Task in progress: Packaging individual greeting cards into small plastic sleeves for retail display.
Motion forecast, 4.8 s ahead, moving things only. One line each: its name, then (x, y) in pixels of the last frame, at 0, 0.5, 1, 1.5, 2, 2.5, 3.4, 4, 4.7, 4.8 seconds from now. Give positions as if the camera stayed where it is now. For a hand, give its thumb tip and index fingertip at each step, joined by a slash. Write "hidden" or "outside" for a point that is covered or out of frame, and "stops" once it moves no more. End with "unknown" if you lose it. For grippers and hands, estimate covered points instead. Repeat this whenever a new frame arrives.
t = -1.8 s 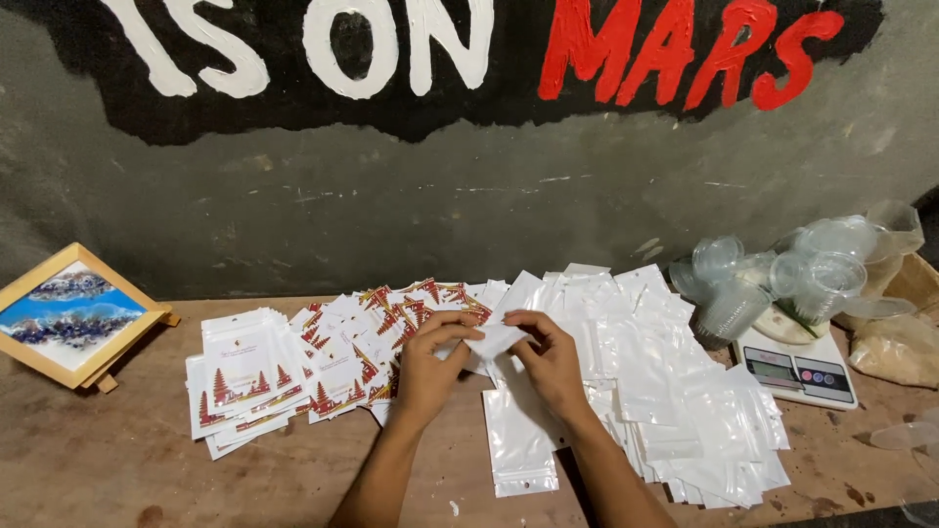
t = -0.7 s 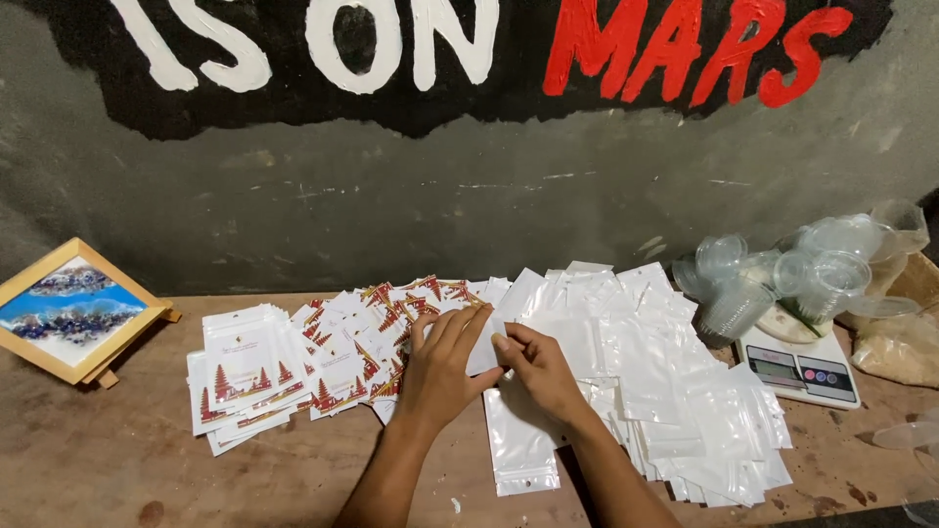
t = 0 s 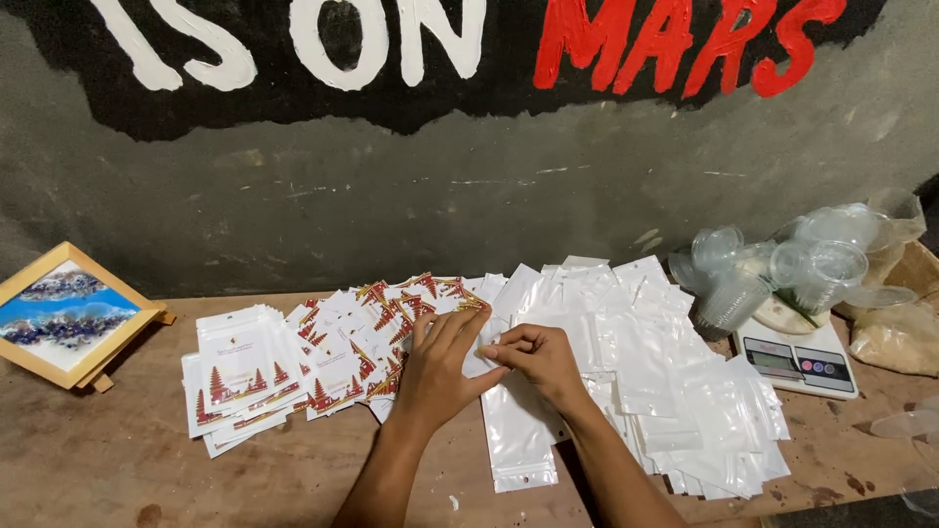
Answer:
white plastic zip sleeve: (484, 346) (476, 338) (481, 342) (485, 340) (482, 347) (484, 355) (475, 347) (464, 340) (422, 311) (425, 310)
left hand: (507, 364)/(489, 310) (496, 362)/(471, 298) (467, 333)/(463, 321) (505, 386)/(490, 303) (500, 370)/(492, 317) (508, 375)/(500, 321) (497, 360)/(478, 308) (473, 355)/(472, 308) (434, 328)/(414, 281) (436, 329)/(415, 281)
right hand: (487, 351)/(491, 344) (497, 335)/(491, 311) (510, 329)/(492, 311) (494, 337)/(494, 331) (487, 345)/(485, 334) (486, 352)/(497, 350) (499, 334)/(479, 341) (495, 339)/(474, 331) (470, 356)/(469, 352) (475, 352)/(472, 353)

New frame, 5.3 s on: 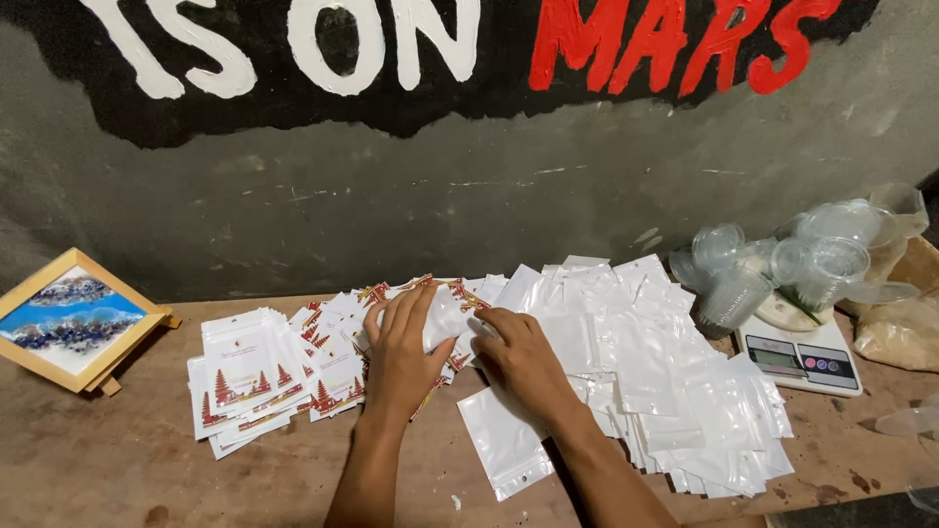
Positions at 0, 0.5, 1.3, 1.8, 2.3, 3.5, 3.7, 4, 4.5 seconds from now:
white plastic zip sleeve: (442, 318) (450, 324) (453, 329) (456, 329) (461, 332) stops
greeting card with red temple print: (469, 340) (485, 354) (496, 336) (500, 320) (502, 318) (498, 327) (495, 331) (491, 337) (489, 341)
left hand: (451, 340)/(435, 286) (458, 347)/(448, 293) (471, 358)/(451, 295) (473, 357)/(455, 294) (470, 359)/(460, 299) (468, 361)/(464, 303) (470, 362)/(467, 304) (473, 361)/(471, 307) (463, 362)/(474, 311)
right hand: (484, 355)/(476, 349) (493, 361)/(497, 356) (494, 351)/(497, 334) (491, 343)/(511, 293) (500, 347)/(519, 292) (500, 338)/(501, 314) (496, 343)/(499, 319) (492, 347)/(490, 324) (492, 355)/(487, 325)

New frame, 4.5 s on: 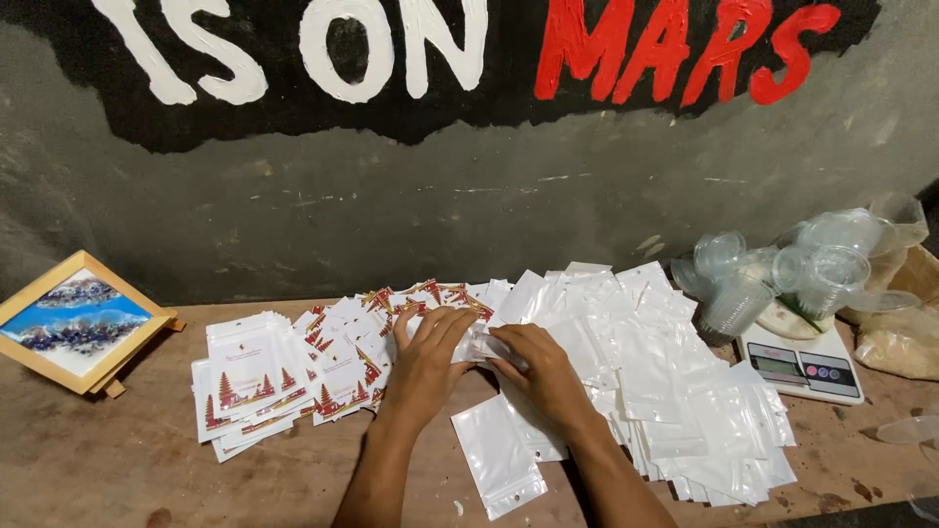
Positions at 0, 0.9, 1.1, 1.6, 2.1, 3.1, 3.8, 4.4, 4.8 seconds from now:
white plastic zip sleeve: (467, 343) (465, 343) (465, 347) (475, 347) (482, 352) (490, 355) (498, 361) (481, 341) (495, 345)
left hand: (465, 366)/(476, 316) (464, 372)/(478, 315) (468, 378)/(480, 320) (467, 376)/(484, 322) (476, 382)/(491, 321) (488, 379)/(501, 324) (501, 386)/(521, 332) (511, 380)/(464, 291) (499, 352)/(451, 284)
right hand: (495, 360)/(489, 330) (493, 363)/(503, 340) (495, 363)/(503, 340) (494, 368)/(495, 339) (475, 381)/(502, 337) (499, 348)/(502, 354) (505, 354)/(509, 358) (504, 330)/(490, 343) (509, 325)/(503, 334)

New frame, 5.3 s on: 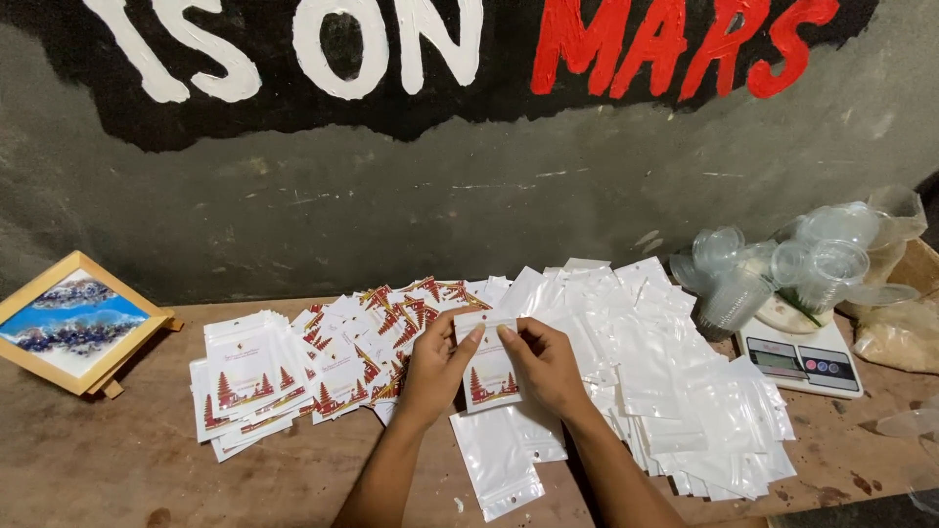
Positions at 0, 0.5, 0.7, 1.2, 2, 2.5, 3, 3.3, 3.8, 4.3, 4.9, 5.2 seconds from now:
white plastic zip sleeve: (489, 361) (494, 380) (496, 384) (485, 377) (450, 320) (240, 340) (245, 356) stops
greeting card with red temple print: (490, 371) (494, 390) (496, 394) (485, 386) (450, 330) (239, 355) (245, 361) stops
white plastic zip sleeve: hidden hidden hidden hidden hidden hidden hidden hidden hidden (522, 321) (510, 317) (494, 320)
left hand: (480, 331)/(482, 310) (489, 336)/(500, 343) (484, 335)/(500, 348) (465, 332)/(480, 357) (444, 340)/(403, 280) (251, 340)/(211, 307) (283, 316)/(268, 285) (465, 340)/(480, 320) (499, 346)/(503, 322) (514, 358)/(508, 316) (479, 328)/(479, 323) (471, 331)/(470, 316)
right hand: (498, 328)/(489, 338) (494, 336)/(496, 341) (496, 330)/(498, 340) (504, 322)/(492, 358) (532, 315)/(551, 279) (501, 335)/(512, 289) (499, 334)/(495, 324) (505, 347)/(506, 342) (523, 333)/(578, 300) (512, 333)/(537, 292) (485, 352)/(567, 278) (511, 323)/(535, 281)

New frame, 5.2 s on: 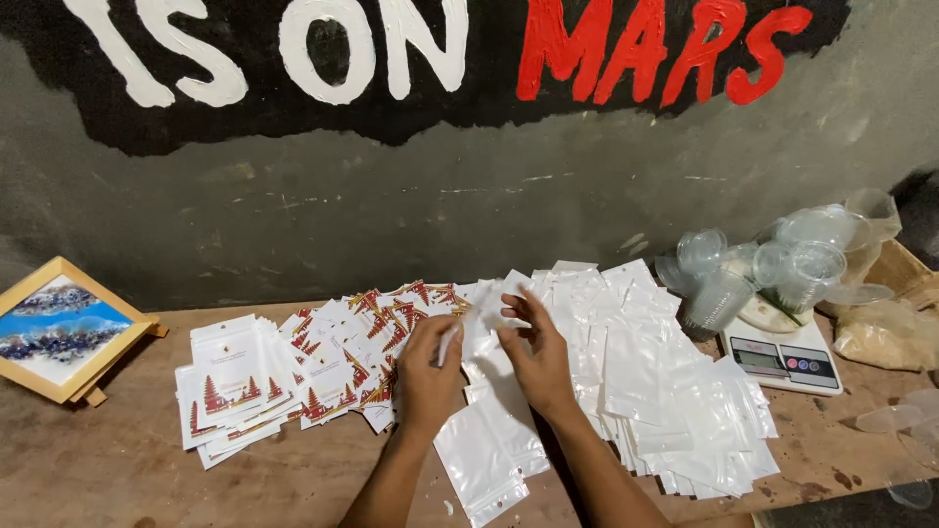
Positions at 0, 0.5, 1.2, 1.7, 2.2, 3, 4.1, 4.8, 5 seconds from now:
white plastic zip sleeve: (481, 326) (486, 327) (477, 335) (469, 334) (467, 337) (472, 349) stops
left hand: (458, 336)/(457, 321) (510, 373)/(454, 299) (471, 338)/(471, 321) (480, 352)/(450, 300) (479, 364)/(464, 307) (489, 365)/(471, 313) (488, 378)/(480, 317) stops
right hand: (497, 328)/(522, 286) (507, 319)/(501, 310) (513, 319)/(530, 283) (489, 339)/(486, 328) (478, 353)/(473, 343) (475, 357)/(476, 353) (478, 354)/(480, 342) (474, 356)/(483, 333) (472, 358)/(477, 338)

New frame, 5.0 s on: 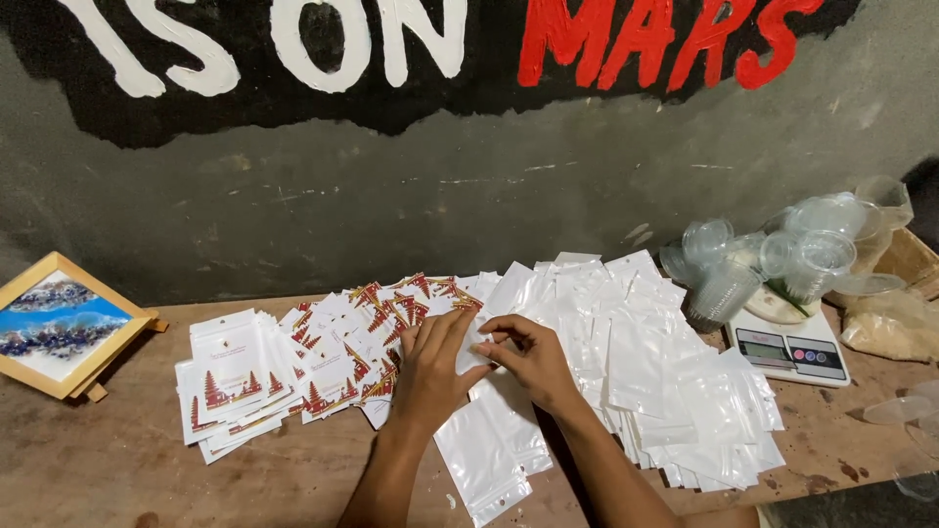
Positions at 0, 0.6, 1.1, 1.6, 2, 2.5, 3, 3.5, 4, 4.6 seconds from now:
white plastic zip sleeve: (472, 346) (472, 346) (468, 344) (417, 310) (397, 307) (407, 311) (416, 312) (439, 323) (445, 326) (447, 328)
greeting card with red temple print: hidden hidden hidden hidden hidden hidden (454, 335) (471, 340) (490, 324) (493, 322)
white plastic zip sleeve: (481, 465) (481, 465) (481, 465) (481, 465) (516, 406) (504, 421) stops
left hand: (487, 368)/(475, 310) (488, 364)/(477, 309) (479, 361)/(477, 313) (432, 327)/(403, 285) (413, 320)/(377, 283) (427, 324)/(392, 285) (434, 328)/(400, 285) (453, 342)/(435, 293) (456, 344)/(439, 295) (456, 347)/(442, 297)
right hand: (474, 352)/(478, 332) (478, 346)/(472, 356) (493, 319)/(491, 366) (458, 415)/(476, 358) (500, 366)/(517, 322) (445, 380)/(424, 343) (476, 361)/(467, 353) (483, 353)/(484, 344) (499, 349)/(507, 348) (484, 349)/(504, 333)

